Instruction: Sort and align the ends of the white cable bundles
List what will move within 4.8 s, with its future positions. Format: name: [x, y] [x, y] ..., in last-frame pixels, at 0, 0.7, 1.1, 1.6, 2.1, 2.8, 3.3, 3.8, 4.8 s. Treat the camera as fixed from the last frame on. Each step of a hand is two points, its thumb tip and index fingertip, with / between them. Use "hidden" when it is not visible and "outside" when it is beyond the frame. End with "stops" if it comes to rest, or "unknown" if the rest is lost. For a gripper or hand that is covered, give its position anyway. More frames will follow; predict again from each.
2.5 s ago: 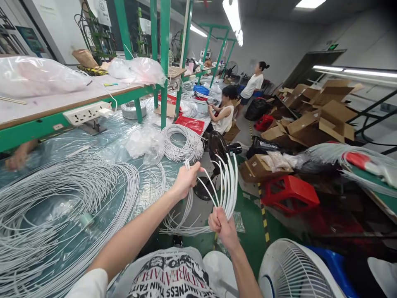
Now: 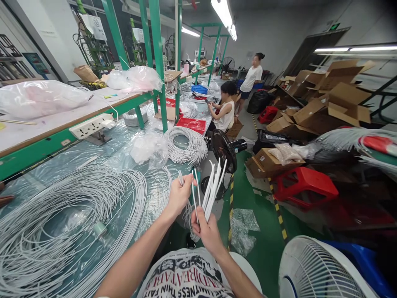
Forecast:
bundle of white cables: [203, 205] [200, 207] [203, 205] [209, 221] [215, 203] [214, 204] [210, 202] [211, 204] [226, 206]
left hand: [194, 172]/[195, 186] [197, 173]/[189, 191] [184, 167]/[185, 188] [181, 167]/[170, 184] [210, 176]/[205, 188] [216, 190]/[207, 201] [206, 177]/[203, 194] [194, 173]/[195, 193] [216, 177]/[217, 191]
right hand: [197, 206]/[192, 222] [191, 211]/[191, 228] [197, 204]/[192, 219] [222, 195]/[219, 213] [210, 209]/[213, 230] [208, 208]/[210, 229] [203, 208]/[203, 230] [205, 200]/[204, 219] [218, 215]/[215, 240]

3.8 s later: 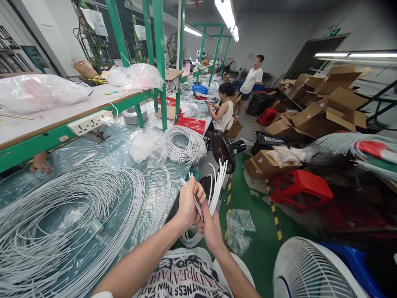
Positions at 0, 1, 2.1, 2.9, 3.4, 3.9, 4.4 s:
bundle of white cables: [210, 204] [224, 206] [216, 204] [215, 200] [212, 199] stops
left hand: [193, 173]/[194, 192] [216, 178]/[216, 191] [210, 178]/[206, 196] [210, 176]/[206, 182] [203, 174]/[210, 188] [202, 175]/[212, 188] [200, 174]/[211, 188]
right hand: [203, 200]/[202, 219] [216, 215]/[212, 239] [210, 214]/[211, 241] [210, 210]/[212, 238] [206, 206]/[206, 233] stops

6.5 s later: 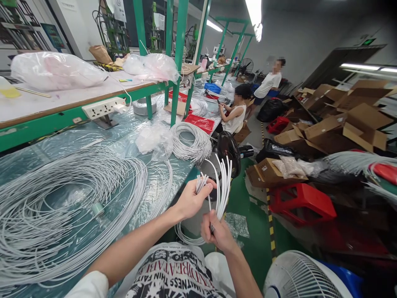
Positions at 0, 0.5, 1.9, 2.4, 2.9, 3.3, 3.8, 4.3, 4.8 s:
bundle of white cables: [219, 204] [215, 206] [197, 230] [207, 203] [208, 205] [202, 204] [196, 207] [193, 211] [197, 201]
left hand: [212, 184]/[216, 189] [211, 178]/[214, 190] [190, 156]/[185, 172] [217, 169]/[208, 181] [197, 166]/[195, 176] [199, 165]/[195, 179] [188, 160]/[190, 176] [213, 164]/[205, 178] [204, 155]/[207, 167]
right hand: [211, 210]/[207, 237] [206, 210]/[203, 237] [213, 195]/[199, 207] [195, 206]/[190, 227] [204, 206]/[198, 228] [197, 204]/[196, 229] [210, 195]/[192, 208] [222, 201]/[210, 224] [205, 204]/[203, 227]

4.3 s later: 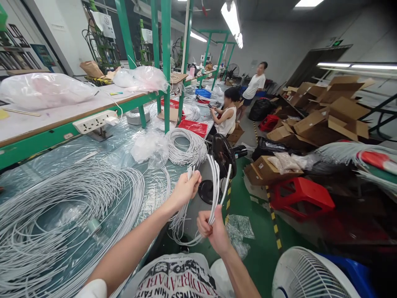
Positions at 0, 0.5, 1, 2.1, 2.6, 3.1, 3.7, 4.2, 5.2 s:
bundle of white cables: [189, 217] [192, 207] [192, 204] [190, 204] [192, 210] [186, 214] [185, 211] [188, 209] [187, 206]
left hand: [204, 168]/[198, 183] [194, 160]/[200, 171] [191, 160]/[195, 164] [179, 156]/[181, 171] [189, 163]/[179, 180] [196, 168]/[201, 183] [201, 177]/[206, 188] [193, 170]/[198, 182] [184, 165]/[188, 176]
right hand: [217, 204]/[209, 228] [201, 209]/[202, 233] [204, 207]/[201, 229] [200, 201]/[197, 222] [213, 195]/[204, 213] [207, 207]/[208, 228] [200, 209]/[200, 229] [188, 218]/[191, 238] [185, 210]/[185, 231]

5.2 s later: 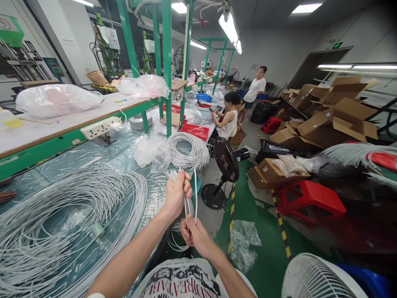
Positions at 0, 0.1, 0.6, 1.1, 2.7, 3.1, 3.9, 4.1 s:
bundle of white cables: [189, 209] [188, 208] [188, 209] [182, 214] outside [77, 276] outside outside
left hand: [186, 168]/[190, 179] [188, 168]/[192, 179] [195, 172]/[186, 186] [181, 179]/[171, 197] outside [56, 258]/[82, 250] outside/[61, 284] outside/[62, 296]
right hand: [187, 212]/[188, 234] [185, 212]/[188, 234] [184, 211]/[188, 233] [179, 222]/[182, 239] [144, 162]/[146, 166] [75, 253]/[57, 256] [69, 289]/[74, 296] [68, 294]/outside

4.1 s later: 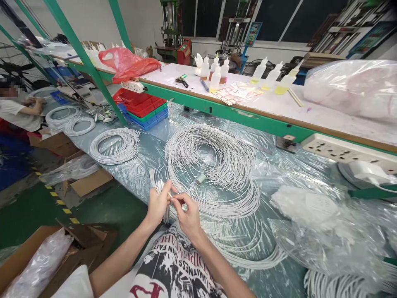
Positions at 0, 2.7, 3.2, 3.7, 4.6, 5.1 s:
bundle of white cables: [169, 209] hidden hidden [111, 190] [155, 205] [165, 213]
few loose white cables: hidden hidden hidden [197, 136] [168, 191] [178, 165]
right hand: [174, 197]/[171, 202] [179, 143]/[182, 141] [189, 135]/[191, 133] [192, 132]/[192, 136] [169, 194]/[167, 199] [178, 146]/[170, 150]

